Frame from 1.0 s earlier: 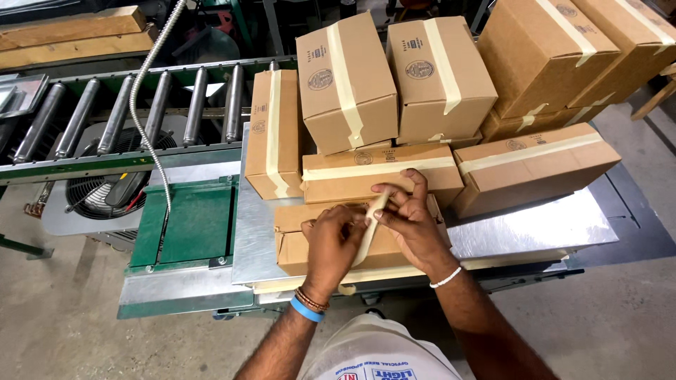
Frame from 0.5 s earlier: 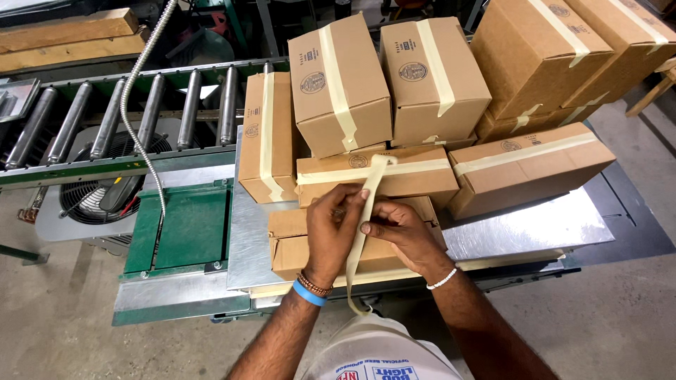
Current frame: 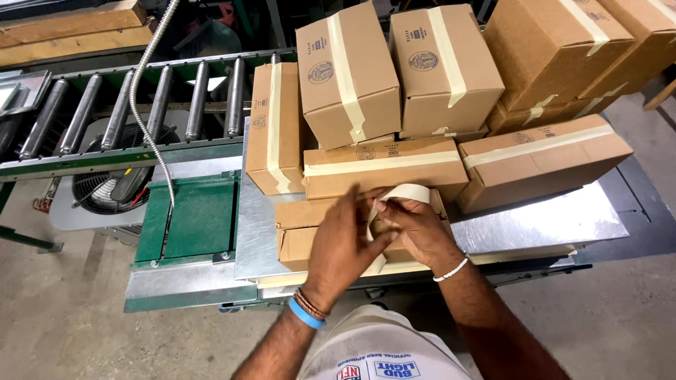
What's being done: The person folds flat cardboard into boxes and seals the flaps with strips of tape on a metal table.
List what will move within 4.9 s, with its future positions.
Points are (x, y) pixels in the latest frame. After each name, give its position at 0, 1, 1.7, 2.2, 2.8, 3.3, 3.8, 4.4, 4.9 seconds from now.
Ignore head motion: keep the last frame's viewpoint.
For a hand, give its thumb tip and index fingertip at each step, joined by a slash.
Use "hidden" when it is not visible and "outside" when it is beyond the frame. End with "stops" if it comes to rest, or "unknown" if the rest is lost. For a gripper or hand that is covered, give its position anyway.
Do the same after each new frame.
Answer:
strip of cream masking tape: (382, 201) (350, 212) (345, 210) (349, 216) (351, 217) (353, 208) (362, 216) stops
left hand: (393, 233)/(359, 182) (272, 230)/(267, 219) (263, 219)/(245, 215) (271, 221)/(252, 219) (275, 227)/(274, 222) (308, 241)/(293, 212) stops
right hand: (381, 201)/(373, 200) (381, 208)/(386, 204) (380, 205)/(379, 205) (384, 202)/(386, 199) (380, 204)/(385, 202) (383, 199)/(385, 202) (415, 202)/(417, 199) (443, 206)/(451, 205) (441, 209)/(448, 207)

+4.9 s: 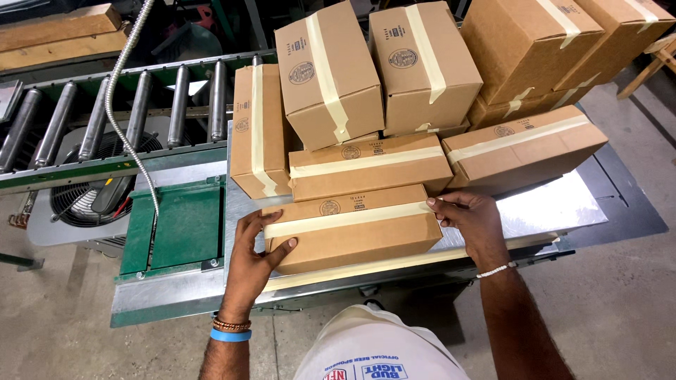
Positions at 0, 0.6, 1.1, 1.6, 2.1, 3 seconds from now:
left hand: (295, 242)/(279, 214) (297, 241)/(280, 213) (392, 244)/(386, 202) (404, 262)/(382, 212) (316, 260)/(284, 223) (313, 262)/(288, 224)
right hand: (430, 203)/(436, 200) (428, 204)/(434, 199) (427, 204)/(431, 206) (428, 205)/(431, 204) (428, 207)/(435, 207) (431, 208)/(422, 210)

